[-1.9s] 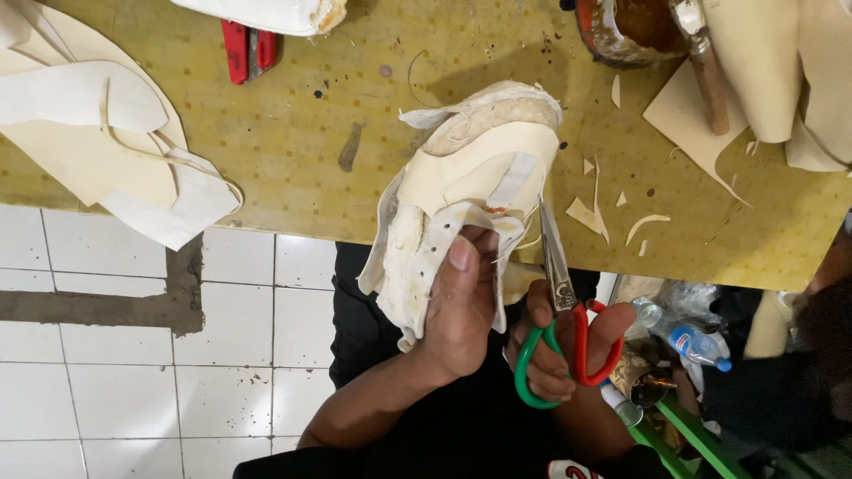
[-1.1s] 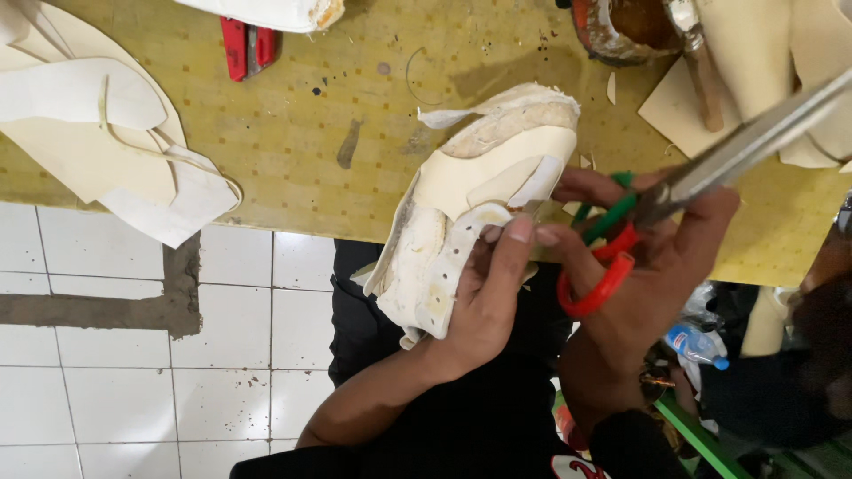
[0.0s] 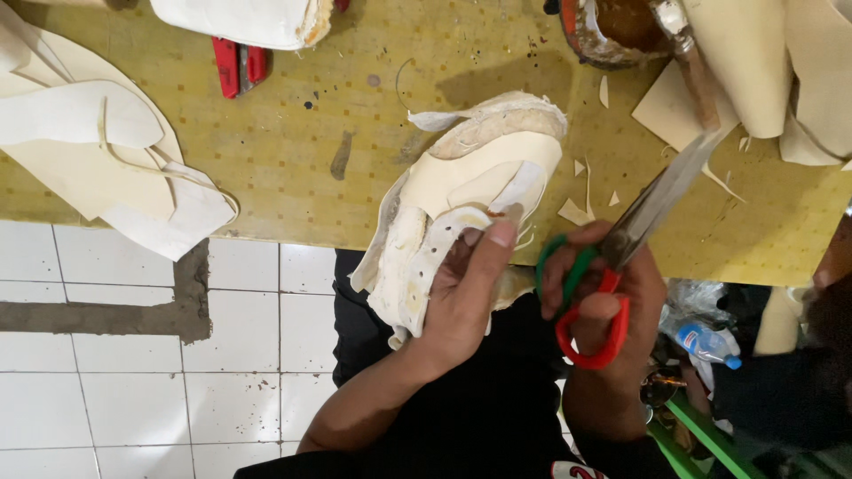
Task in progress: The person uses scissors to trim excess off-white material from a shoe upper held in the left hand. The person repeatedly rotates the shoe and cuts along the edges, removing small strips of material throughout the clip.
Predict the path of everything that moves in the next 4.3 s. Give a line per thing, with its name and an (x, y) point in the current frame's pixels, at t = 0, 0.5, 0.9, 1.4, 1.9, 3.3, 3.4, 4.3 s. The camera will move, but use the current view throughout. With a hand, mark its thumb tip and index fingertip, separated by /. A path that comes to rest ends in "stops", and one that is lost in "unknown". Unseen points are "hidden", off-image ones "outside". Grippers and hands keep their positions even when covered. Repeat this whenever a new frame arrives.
scissors with red and green handles: (619, 246) (654, 194) (649, 179) (544, 350) (514, 345) (530, 340) stops
left hand: (505, 232)/(526, 224) (521, 237)/(521, 192) (512, 243)/(519, 204) (426, 254)/(439, 276) (435, 257)/(453, 283) (446, 269)/(454, 202) (447, 272)/(466, 213) (445, 278)/(471, 222)
right hand: (596, 304)/(583, 245) (541, 224)/(608, 202) (545, 206)/(599, 191) (575, 407)/(504, 364) (577, 406)/(478, 374) (553, 399)/(495, 355) (557, 402)/(495, 355) (561, 405)/(497, 354)

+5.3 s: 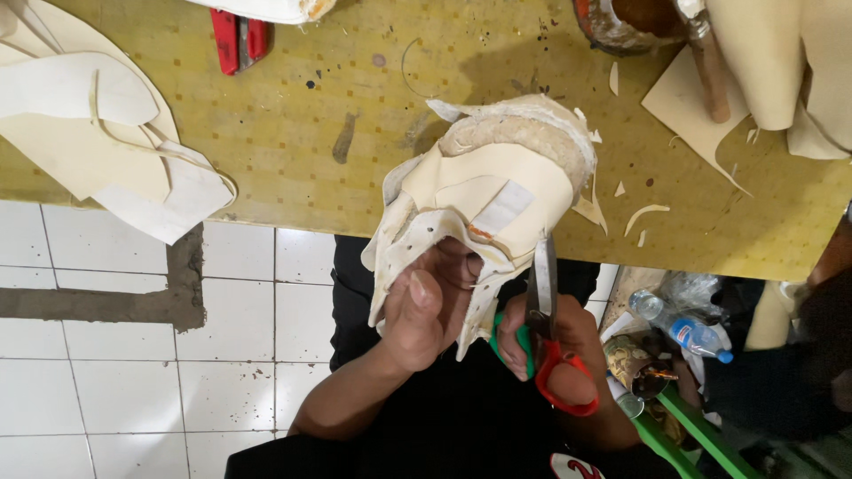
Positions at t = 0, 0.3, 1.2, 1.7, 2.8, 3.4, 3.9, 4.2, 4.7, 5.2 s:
off-white shoe upper on a last: (477, 206) (476, 204) (486, 207) (485, 206) (488, 208) (492, 209) (496, 219) (498, 223) (497, 230) (493, 238)
scissors with red and green handles: (542, 326) (540, 326) (546, 324) (550, 321) (562, 319) (570, 316) (584, 320) (592, 326) (601, 333) (603, 343)
left hand: (427, 291)/(463, 249) (419, 292)/(472, 244) (441, 305)/(474, 259) (444, 305)/(486, 254) (454, 315)/(488, 255) (467, 319)/(490, 255) (476, 328)/(496, 263) (487, 335)/(507, 270) (497, 341)/(513, 278) (541, 283)/(566, 260)
right hand: (572, 386)/(505, 334) (592, 395)/(505, 339) (583, 395)/(511, 331) (586, 395)/(515, 328) (595, 386)/(523, 325) (611, 391)/(541, 341) (622, 392)/(546, 331) (623, 389)/(572, 362) (635, 396)/(575, 363) (637, 411)/(585, 379)

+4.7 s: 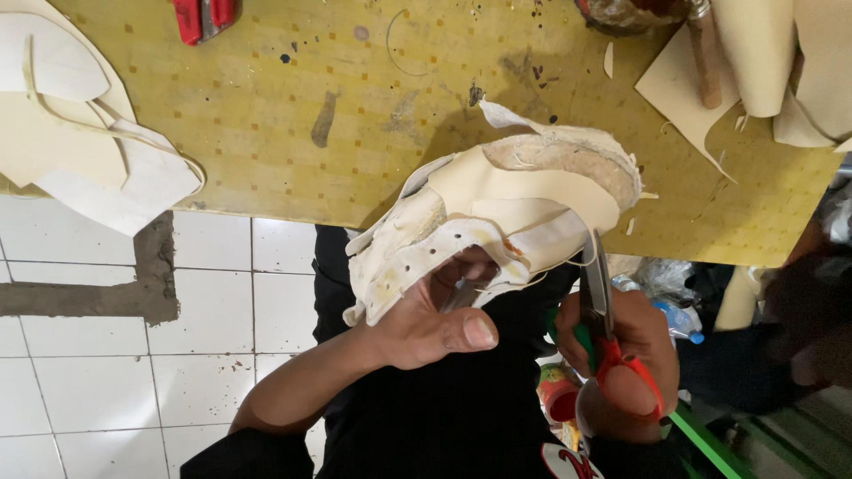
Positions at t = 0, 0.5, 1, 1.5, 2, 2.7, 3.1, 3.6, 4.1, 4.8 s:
off-white shoe upper on a last: (490, 218) (488, 227) (485, 232) (475, 238) (460, 250) (440, 270) (416, 281) (392, 288) (381, 252) (381, 246)
scissors with red and green handles: (599, 325) (599, 335) (612, 341) (610, 340) (608, 344) (605, 355) (603, 359) (603, 367) (574, 357) (565, 349)
left hand: (491, 334)/(506, 267) (538, 274)/(562, 250) (544, 267)/(562, 227) (544, 272)/(556, 227) (532, 286)/(546, 240) (424, 244)/(513, 241) (441, 313)/(516, 304) (410, 314)/(501, 320) (444, 313)/(513, 295) (515, 293)/(469, 202)
right hand: (639, 391)/(569, 354) (640, 406)/(579, 370) (653, 414)/(606, 385) (646, 408)/(598, 380) (652, 417)/(600, 387) (647, 426)/(600, 402) (652, 425)/(597, 403) (654, 441)/(590, 401) (616, 420)/(551, 386) (610, 408)/(550, 383)

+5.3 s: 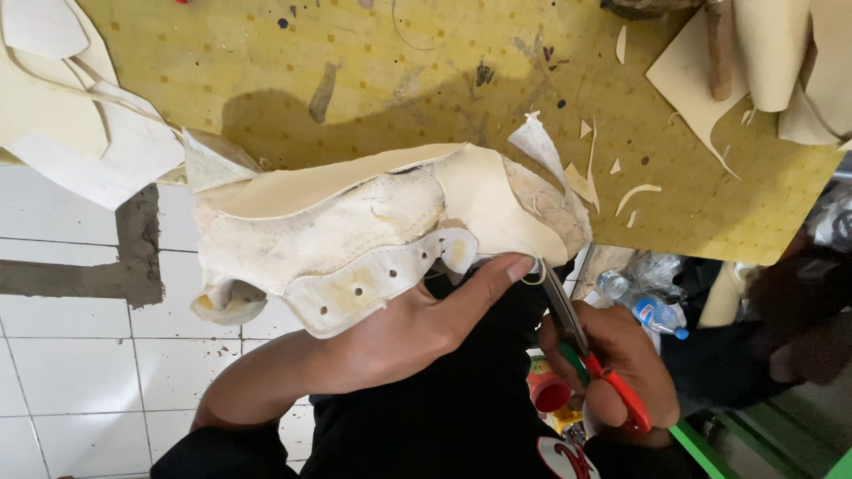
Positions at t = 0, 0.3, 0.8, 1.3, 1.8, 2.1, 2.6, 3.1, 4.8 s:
off-white shoe upper on a last: (382, 232) (381, 234) (380, 237) (380, 242) (380, 242) (380, 242) (382, 241) (390, 209) (343, 275)
scissors with red and green handles: (576, 343) (582, 346) (585, 351) (587, 350) (590, 349) (591, 345) (593, 349) (580, 347) (563, 382)
left hand: (485, 285)/(510, 253) (481, 291)/(512, 265) (476, 285)/(506, 256) (460, 286)/(506, 272) (490, 295)/(503, 247) (454, 292)/(507, 282) (458, 297)/(508, 284) (552, 222)/(553, 217) (441, 335)/(496, 295)
right hand: (616, 408)/(572, 386) (633, 407)/(550, 368) (626, 413)/(556, 375) (641, 409)/(576, 385) (650, 405)/(578, 382) (646, 401)/(569, 377) (644, 410)/(569, 371) (610, 408)/(537, 351) (538, 393)/(514, 388)

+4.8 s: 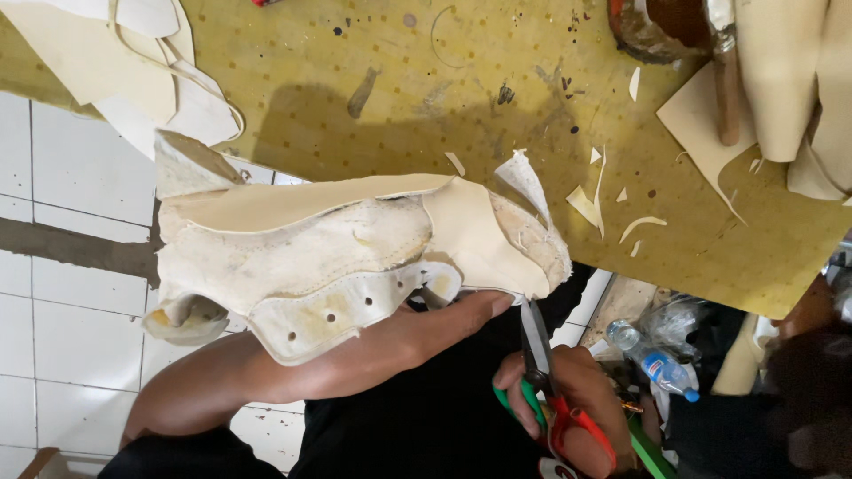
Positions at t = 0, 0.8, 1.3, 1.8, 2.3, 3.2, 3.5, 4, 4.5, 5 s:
off-white shoe upper on a last: (353, 255) (344, 283) (337, 288) (328, 287) (325, 290) (328, 291) (352, 259) (442, 225) (440, 210) (423, 193)
scissors with red and green handles: (546, 386) (552, 409) (552, 414) (552, 413) (549, 410) (546, 411) (555, 411) (634, 261) (604, 171) (569, 207)
left hand: (435, 326)/(491, 292) (392, 345)/(487, 355) (393, 346)/(486, 360) (376, 331)/(479, 354) (383, 332)/(478, 345) (369, 342)/(468, 362) (426, 358)/(492, 330) (511, 252)/(518, 240) (504, 240)/(511, 196) (458, 216)/(457, 180)
right hand: (519, 393)/(498, 388) (533, 433)/(507, 422) (520, 431)/(504, 427) (528, 416)/(511, 417) (519, 415)/(509, 418) (562, 448)/(510, 428) (592, 476)/(508, 408) (554, 261)/(604, 247) (521, 185)/(577, 168) (513, 239)/(538, 191)

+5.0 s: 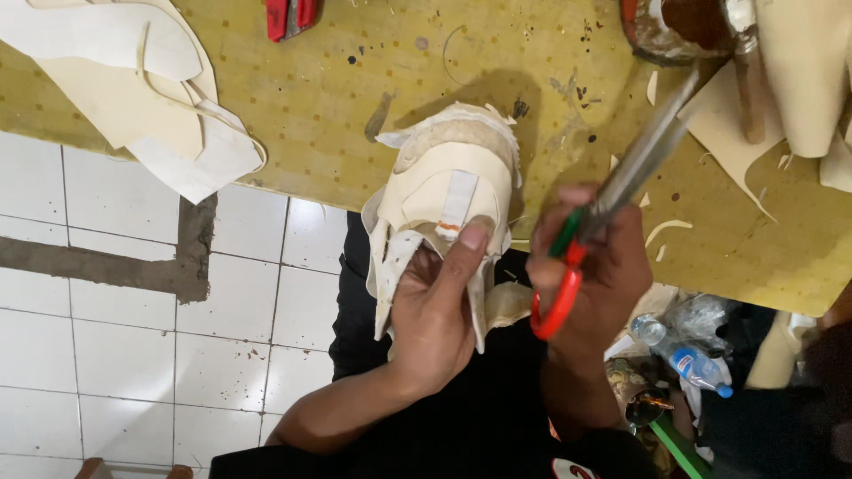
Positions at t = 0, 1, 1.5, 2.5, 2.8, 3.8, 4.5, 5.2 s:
off-white shoe upper on a last: (443, 213) (454, 212) (463, 210) (470, 258) (448, 235) (527, 323) (462, 390) (435, 406)
scissors with red and green handles: (592, 224) (522, 313) (529, 321) (550, 373) (582, 372) (642, 332) (683, 386) (595, 396)
left hand: (479, 235)/(475, 197) (486, 227)/(500, 278) (499, 225)/(511, 265) (498, 285)/(497, 286) (489, 292)/(504, 252) outside/(456, 446) (489, 460)/(496, 327) (390, 416)/(401, 369)
right hand: (537, 257)/(560, 208) (559, 360)/(491, 335) (579, 374)/(505, 329) (609, 399)/(529, 393) (569, 411)/(545, 372) (578, 404)/(607, 328) (604, 390)/(643, 363) (572, 403)/(618, 361)

